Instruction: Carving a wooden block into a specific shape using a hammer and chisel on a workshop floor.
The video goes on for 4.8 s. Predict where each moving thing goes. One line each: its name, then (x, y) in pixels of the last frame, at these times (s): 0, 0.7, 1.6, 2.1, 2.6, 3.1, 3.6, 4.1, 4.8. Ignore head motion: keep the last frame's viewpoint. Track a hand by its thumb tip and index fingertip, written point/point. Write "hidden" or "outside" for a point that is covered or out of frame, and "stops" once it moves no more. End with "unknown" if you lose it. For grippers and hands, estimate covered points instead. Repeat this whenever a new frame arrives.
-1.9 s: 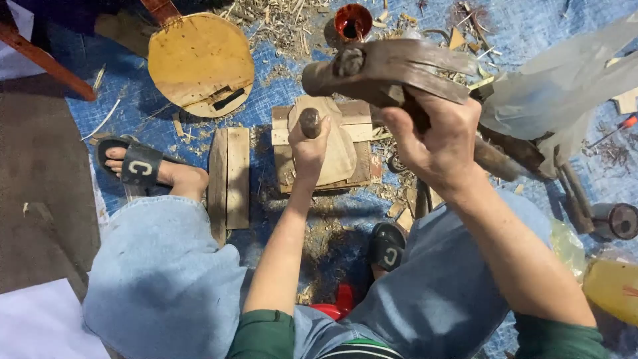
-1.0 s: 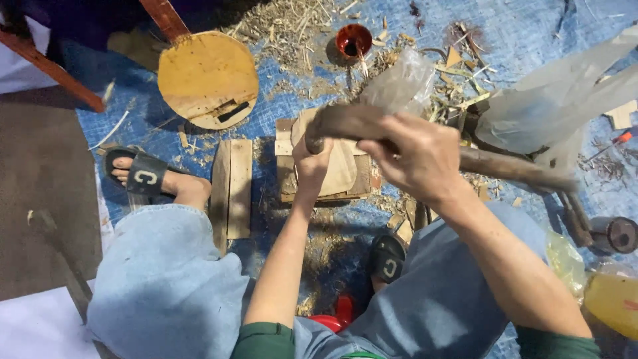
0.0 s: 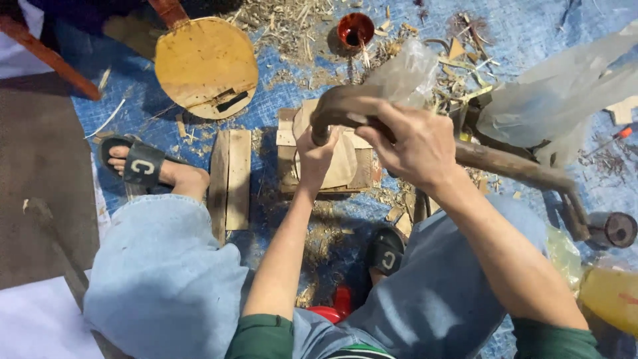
claw hammer with wooden handle: (424, 138) (420, 135) (426, 140) (425, 141) (407, 134) (445, 156) (456, 164) (456, 164) (505, 163)
chisel with wooden handle: (318, 141) (307, 130) (317, 139) (315, 145) (314, 141) (253, 156) (285, 159) (310, 175) (277, 142)
flat shaped wooden piece: (334, 152) (334, 152) (334, 152) (334, 152) (334, 152) (315, 149) (320, 150) (320, 142) (324, 150)
left hand: (341, 134)/(333, 132) (328, 127)/(321, 126) (339, 133)/(329, 127) (339, 136)/(328, 128) (336, 135)/(325, 130) (242, 134)/(242, 145) (295, 158)/(288, 158) (323, 167)/(324, 155) (295, 129)/(287, 133)
right hand: (359, 125)/(361, 105) (375, 123)/(387, 123) (369, 122)/(371, 107) (368, 129)/(377, 117) (361, 117)/(375, 117) (381, 132)/(395, 124) (390, 141)/(400, 130) (388, 146)/(399, 138) (445, 120)/(458, 124)

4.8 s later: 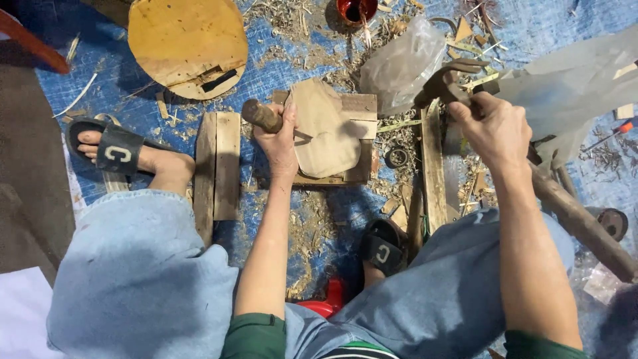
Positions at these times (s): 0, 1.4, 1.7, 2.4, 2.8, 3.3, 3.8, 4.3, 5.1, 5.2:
claw hammer with wooden handle: (513, 155) (424, 132) (420, 99) (427, 130) (424, 129) (441, 132) (435, 123) (437, 128) (445, 142) (436, 135)
chisel with wooden handle: (274, 123) (313, 126) (314, 121) (303, 120) (312, 121) (309, 120) (319, 122) (319, 124) (315, 124) (306, 124)
left hand: (294, 109)/(285, 114) (335, 114)/(328, 114) (338, 117)/(326, 111) (330, 114)/(323, 117) (336, 115)/(326, 116) (331, 116)/(323, 114) (348, 117)/(333, 113) (343, 118)/(333, 118) (340, 116)/(330, 112) (334, 116)/(320, 117)
right hand: (455, 106)/(467, 111) (358, 117)/(364, 104) (371, 114)/(381, 112) (364, 111)/(382, 102) (361, 111)/(367, 89) (380, 110)/(400, 108) (383, 114)/(393, 106) (387, 118)/(405, 113) (381, 118)/(387, 105) (380, 120)/(391, 104)

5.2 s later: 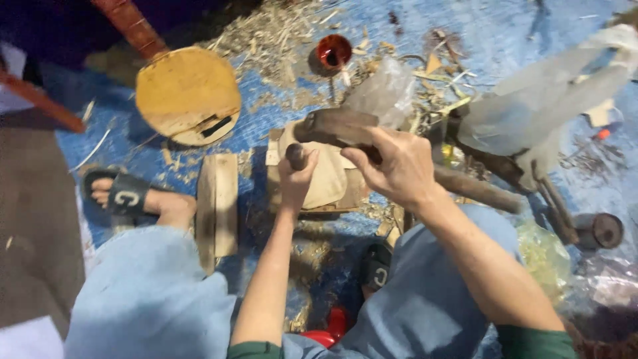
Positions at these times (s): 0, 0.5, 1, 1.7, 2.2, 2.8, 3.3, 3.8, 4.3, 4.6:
claw hammer with wooden handle: (399, 160) (407, 165) (398, 171) (391, 145) (412, 128) (437, 168) (437, 170) (435, 171) (452, 172) (456, 176)
chisel with wooden handle: (296, 160) (302, 164) (306, 169) (301, 158) (304, 156) (257, 176) (290, 191) (287, 184) (260, 157) (263, 162)
flat shaped wooden piece: (321, 172) (321, 172) (321, 172) (321, 172) (321, 172) (316, 162) (312, 164) (308, 155) (309, 164) (309, 164)
left hand: (321, 150)/(308, 152) (322, 157)/(320, 160) (319, 163)/(317, 168) (320, 154)/(310, 145) (323, 150)/(316, 153) (246, 158)/(246, 167) (300, 183)/(294, 186) (300, 178)/(284, 180) (282, 148)/(274, 152) (285, 141)/(276, 155)
right hand: (349, 151)/(358, 136) (355, 158)/(360, 148) (344, 165)/(351, 155) (367, 169)/(372, 141) (395, 150)/(393, 125) (368, 147)/(386, 141) (368, 152)/(381, 142) (365, 158)/(381, 148) (380, 150)/(396, 143) (383, 155)/(399, 146)

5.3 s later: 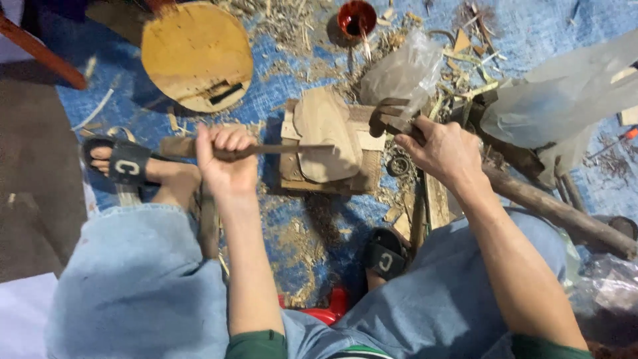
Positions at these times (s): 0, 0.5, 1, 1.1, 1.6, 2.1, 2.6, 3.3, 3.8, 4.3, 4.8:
claw hammer with wooden handle: (474, 168) (465, 167) (464, 171) (462, 171) (462, 164) (461, 161) (491, 176) (489, 178) (486, 179) (482, 170) (439, 119)
chisel with wooden handle: (239, 149) (242, 181) (144, 288) (102, 330) outside (103, 161) (269, 121) (293, 112) (293, 110) (317, 96) (323, 103)
left hand: (197, 124)/(210, 140) (173, 143)/(192, 161) outside/(60, 286) outside unknown
right hand: (398, 136)/(418, 139) (389, 147)/(403, 140) (385, 164)/(396, 149) (383, 159)/(404, 153) (378, 144)/(400, 129) (388, 147)/(399, 138) (423, 151)/(439, 148) (413, 155)/(429, 152) (410, 158)/(425, 153) (409, 149)/(423, 142) (376, 95)/(383, 93)

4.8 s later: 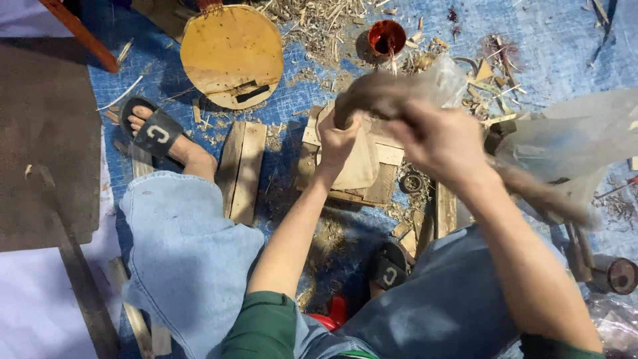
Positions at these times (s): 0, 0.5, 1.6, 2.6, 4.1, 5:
claw hammer with wooden handle: (454, 150) (458, 158) (463, 161) (473, 206) (479, 213) (432, 240)
chisel with wooden handle: (342, 122) (351, 124) (343, 124) (299, 167) (270, 183) (264, 192)
flat shaped wooden piece: (352, 150) (352, 150) (352, 150) (334, 161) (361, 182) (351, 155)
left hand: (359, 118)/(356, 120) (366, 124)/(361, 131) (363, 124)/(354, 114) (309, 167)/(305, 169) (307, 228)/(297, 184) (309, 222)/(294, 179)
right hand: (397, 121)/(403, 120) (385, 126)/(390, 103) (401, 117)/(410, 112) (397, 177)/(405, 173) (413, 181)/(408, 181) (390, 184)/(374, 183)

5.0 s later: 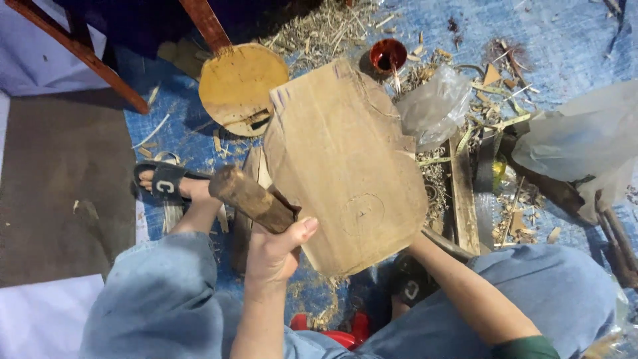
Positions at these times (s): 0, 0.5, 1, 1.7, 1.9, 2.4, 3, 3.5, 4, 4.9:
claw hammer with wooden handle: (449, 246) hidden hidden hidden hidden hidden (422, 226) (437, 199) (420, 207) (427, 214)
chisel with wooden handle: (267, 207) (298, 228) (298, 220) (300, 202) (302, 187) (327, 184) (262, 176) (309, 178) (303, 180) (310, 193)
flat shaped wooden piece: (344, 168) (371, 167) (384, 174) (379, 170) (371, 163) (368, 172) (288, 162) (342, 162) (350, 158) (350, 158)
left hand: (311, 234)/(295, 194) (343, 234)/(328, 199) (340, 229)/(330, 194) (344, 214)/(326, 198) (339, 197)/(323, 201) (355, 196)/(341, 189) (284, 176)/(275, 176) (326, 182)/(316, 175) (319, 180)/(313, 176) (319, 204)/(318, 199)
right hand: (401, 192)/(385, 191) (380, 201)/(412, 129) (396, 187)/(401, 148) (391, 177)/(397, 159) (399, 168)/(398, 156) (398, 163)/(394, 164) (379, 210)/(382, 193) (410, 179)/(414, 176) (390, 188)/(399, 185) (404, 187)/(405, 184)

